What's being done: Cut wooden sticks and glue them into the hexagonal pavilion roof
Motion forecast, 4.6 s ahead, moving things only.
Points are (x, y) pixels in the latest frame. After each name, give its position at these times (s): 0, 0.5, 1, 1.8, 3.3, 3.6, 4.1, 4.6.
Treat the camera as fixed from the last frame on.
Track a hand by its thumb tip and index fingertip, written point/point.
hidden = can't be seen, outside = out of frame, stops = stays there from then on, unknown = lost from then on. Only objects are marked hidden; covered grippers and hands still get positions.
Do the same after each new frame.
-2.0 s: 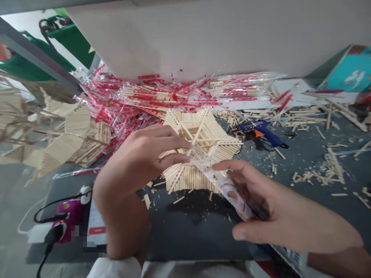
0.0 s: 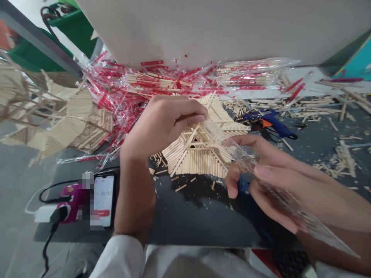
clear plastic stencil ruler: (265, 179) (261, 181) (260, 181) (262, 180) (262, 181) (262, 181) (253, 200) (229, 248)
left hand: (204, 115)/(207, 120) (203, 116)/(202, 120) (202, 117)/(202, 122) (204, 119)/(202, 123) (203, 119)/(203, 120) (202, 119)/(202, 123) (197, 143)/(219, 132) (207, 233)/(201, 210)
right hand: (244, 160)/(226, 147) (238, 164)/(226, 145) (239, 164)/(227, 147) (241, 165)/(226, 151) (243, 167)/(227, 155) (243, 167)/(226, 155) (247, 224)/(240, 175) (266, 179)/(265, 167)

